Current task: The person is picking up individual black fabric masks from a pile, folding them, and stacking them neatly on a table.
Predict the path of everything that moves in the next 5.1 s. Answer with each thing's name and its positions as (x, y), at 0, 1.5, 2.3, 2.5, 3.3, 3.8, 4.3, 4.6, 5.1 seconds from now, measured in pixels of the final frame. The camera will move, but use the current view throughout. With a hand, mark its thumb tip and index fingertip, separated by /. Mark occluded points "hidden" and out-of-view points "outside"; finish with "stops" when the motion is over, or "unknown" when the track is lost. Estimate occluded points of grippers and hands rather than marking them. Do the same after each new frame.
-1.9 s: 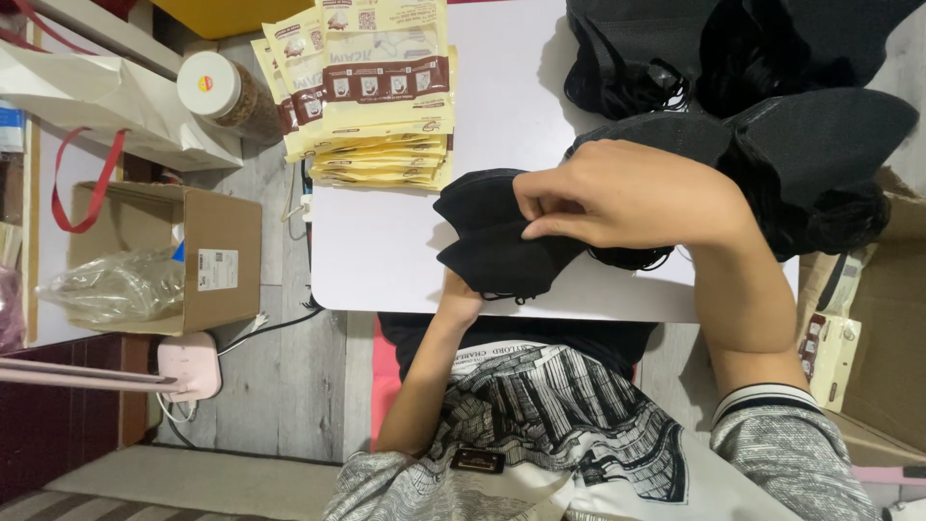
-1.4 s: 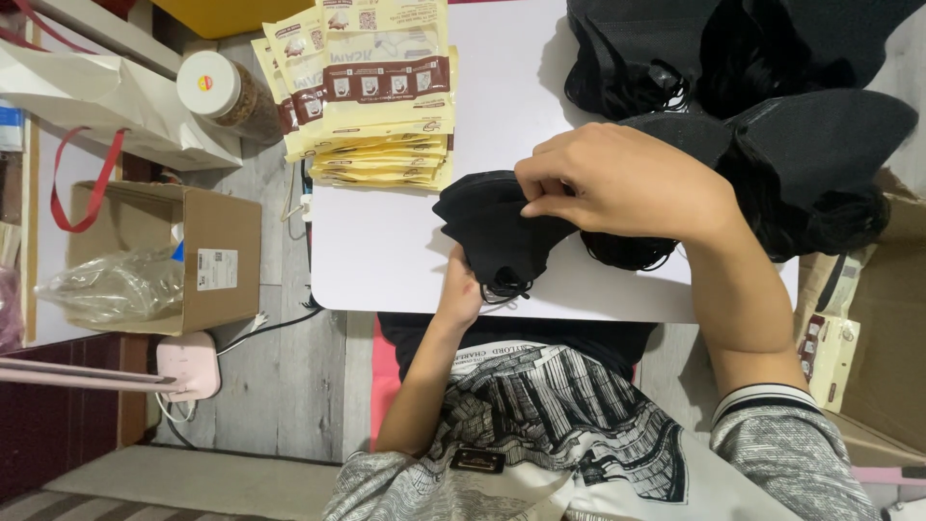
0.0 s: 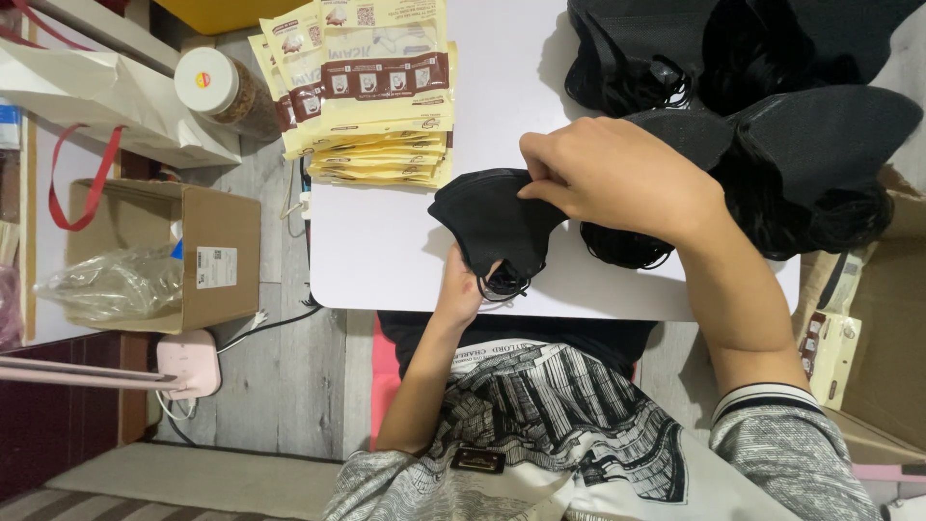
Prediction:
left hand: (506, 256)/(492, 238) (453, 245)/(487, 225) (498, 236)/(501, 223) stops
right hand: (535, 188)/(550, 187) (528, 184)/(529, 175) stops

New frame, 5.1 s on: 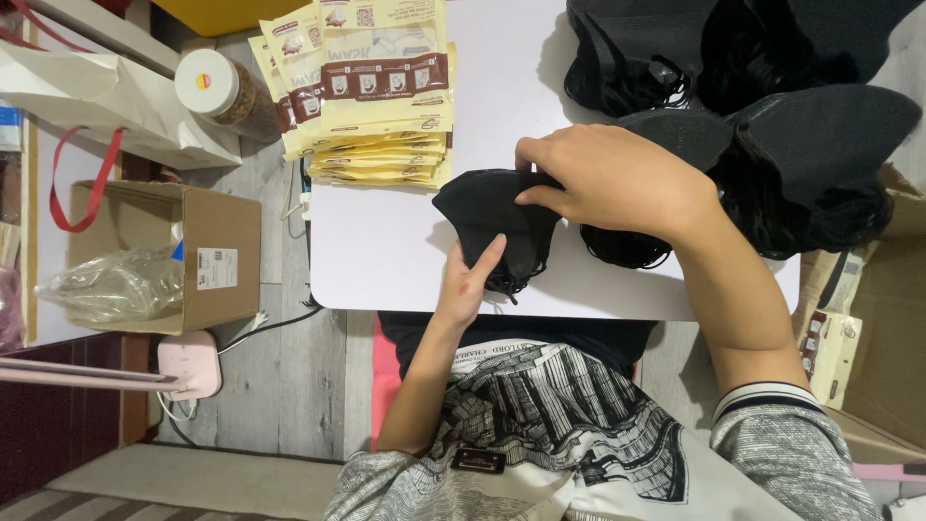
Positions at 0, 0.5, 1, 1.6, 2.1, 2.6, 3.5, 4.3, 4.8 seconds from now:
stack of black fabric masks: (498, 226) (497, 225) (495, 245) (492, 264) (481, 259) (466, 243) (457, 235) (452, 231) (452, 227)
left hand: (498, 237)/(504, 223) (498, 238)/(502, 220) (500, 267)/(490, 224) (481, 277)/(492, 220) (446, 249)/(458, 227) (419, 247)/(407, 201) (454, 241)/(436, 230) (454, 242)/(445, 219) (458, 240)/(452, 222)
right hand: (526, 199)/(529, 175) (528, 199)/(529, 177) (522, 222)/(525, 201) (509, 244)/(510, 219) (487, 238)/(494, 210) (489, 230)/(469, 183) (467, 250)/(466, 198) (463, 245)/(438, 185) (473, 233)/(464, 202)

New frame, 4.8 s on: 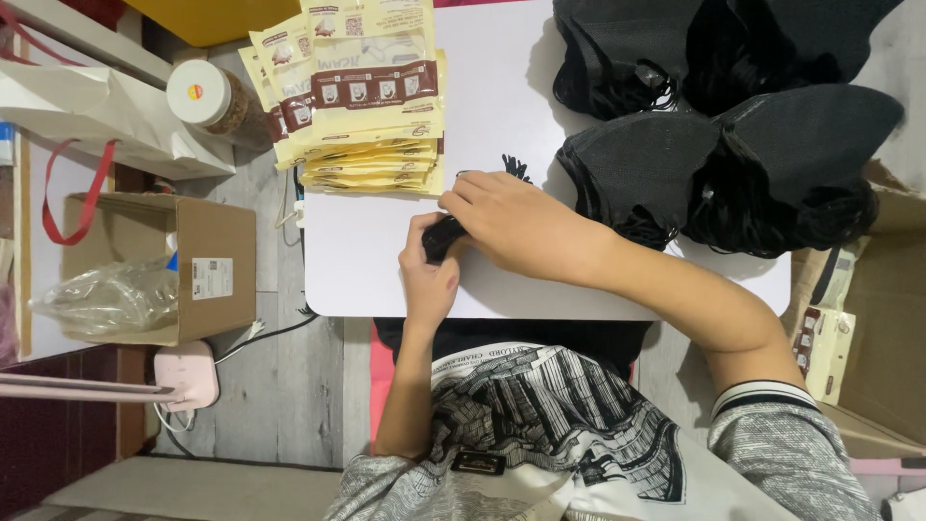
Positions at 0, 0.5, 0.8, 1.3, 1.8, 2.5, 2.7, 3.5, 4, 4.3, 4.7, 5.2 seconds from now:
stack of black fabric masks: (447, 234) (447, 232) (442, 238) (455, 257) (473, 257) (484, 257) (483, 257) (490, 255) (490, 239) (492, 236) (491, 230) (491, 226)
left hand: (453, 246)/(447, 229) (449, 250)/(448, 226) (457, 239)/(452, 228) (450, 256)/(422, 240) (473, 258)/(443, 246) (503, 287)/(504, 239) (501, 278)/(504, 239) (491, 271)/(491, 236) (504, 273)/(513, 237) (499, 273)/(505, 235) (501, 249)/(512, 224) (499, 245)/(502, 224)
right hand: (468, 240)/(458, 209) (468, 237)/(463, 212) (463, 244)/(446, 219) (482, 252)/(476, 216) (489, 242)/(481, 218) (495, 237)/(500, 221) (495, 240)/(500, 223) (512, 241)/(506, 219) (518, 213)/(516, 190) (524, 208)/(520, 183) (525, 203)/(520, 174) (596, 132)/(607, 114)

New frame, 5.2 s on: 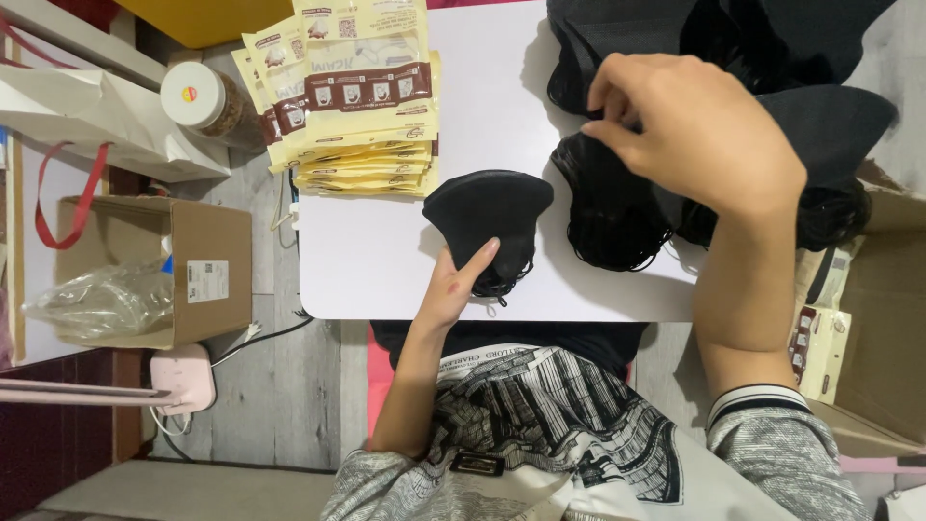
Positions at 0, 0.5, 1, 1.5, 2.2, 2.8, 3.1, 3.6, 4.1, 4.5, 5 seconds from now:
black fabric mask: (619, 181) (619, 181) (619, 181) (619, 181) (629, 171) (628, 170) (629, 170) (634, 161) (642, 151) (646, 149) (661, 147)
left hand: (495, 244)/(498, 222) (493, 239)/(492, 215) (493, 239)/(496, 218) (493, 239)/(498, 217) (493, 240)/(498, 218) (493, 239)/(493, 217) (493, 239)/(494, 217) (492, 239)/(494, 215) (492, 239)/(495, 216) (492, 238)/(495, 215) (492, 225)/(497, 200)
right hand: (591, 130)/(602, 112) (637, 143)/(645, 108) (648, 144)/(647, 116) (645, 142)/(646, 115) (646, 141)/(647, 113) (643, 137)/(653, 112) (649, 134)/(658, 120) (654, 117)/(660, 106) (648, 103)/(654, 87) (652, 102)/(657, 86) (660, 91)/(667, 78)

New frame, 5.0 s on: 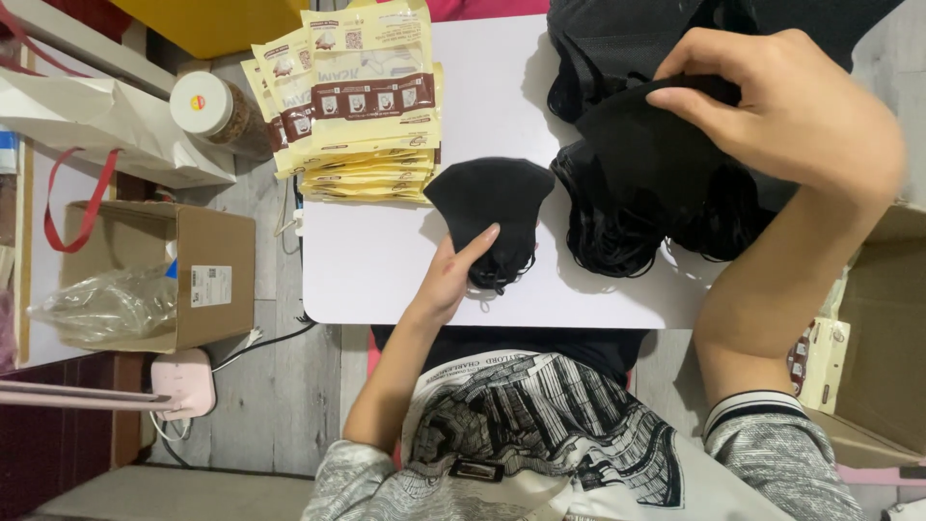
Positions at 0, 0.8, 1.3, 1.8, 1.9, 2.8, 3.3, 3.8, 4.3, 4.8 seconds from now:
stack of black fabric masks: (491, 213) (511, 125) (498, 121) (511, 133) (511, 132) (501, 131) (511, 147) (518, 154) (517, 161) (504, 193)
black fabric mask: (658, 153) (619, 171) (586, 199) (549, 232) (540, 238) (510, 186) (513, 168) (521, 166) (520, 170) hidden
left hand: (494, 231)/(499, 207) (516, 151)/(525, 137) (502, 147)/(511, 139) (514, 159)/(522, 152) (514, 159)/(522, 154) (505, 186)/(505, 164) (510, 201)/(507, 169) (518, 204)/(531, 179) (473, 185)/(511, 161) (483, 175)/(507, 146)
right hand: (658, 101)/(664, 89) (628, 126)/(623, 114) (598, 166)/(584, 158) (571, 215)/(549, 201) (564, 216)/(551, 206) (544, 162)/(572, 151) (549, 149)/(582, 136) (556, 135)/(590, 116) (551, 141)/(556, 114) (526, 173)/(521, 113)

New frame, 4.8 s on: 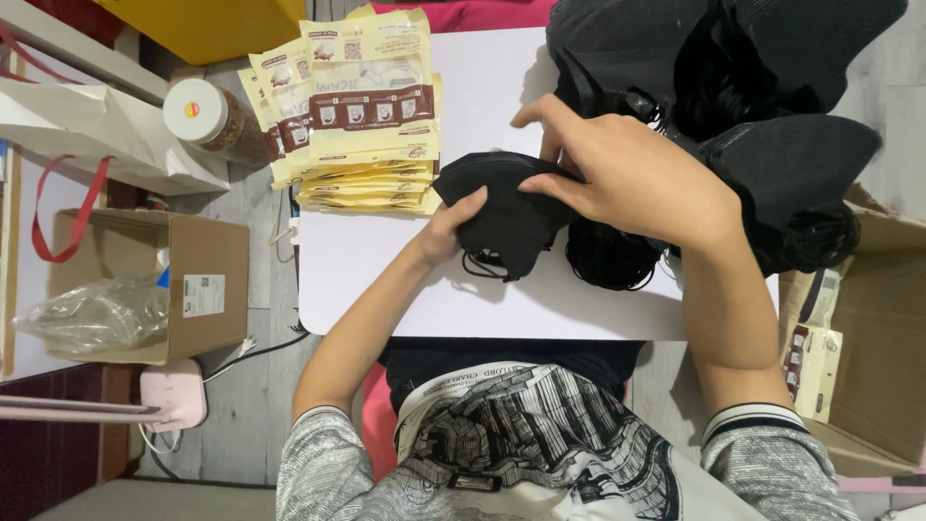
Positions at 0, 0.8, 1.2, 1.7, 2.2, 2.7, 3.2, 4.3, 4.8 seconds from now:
stack of black fabric masks: (505, 207) (494, 196) (495, 202) (498, 203) (498, 203) (496, 198) (491, 196) (461, 258) (455, 248)
left hand: (483, 189)/(507, 159) (470, 166)/(495, 128) (479, 178)/(492, 148) (482, 187)/(499, 154) (480, 182)/(496, 150) (480, 172)/(495, 144) (467, 163)/(485, 151) (480, 268)/(464, 247) (465, 258)/(443, 233)
right hand: (528, 189)/(523, 129) (524, 179)/(530, 127) (527, 180)/(531, 128) (529, 185)/(533, 135) (527, 182)/(531, 136) (525, 170)/(536, 131) (524, 189)/(539, 156) (475, 270)/(456, 240) (469, 264)/(460, 203)

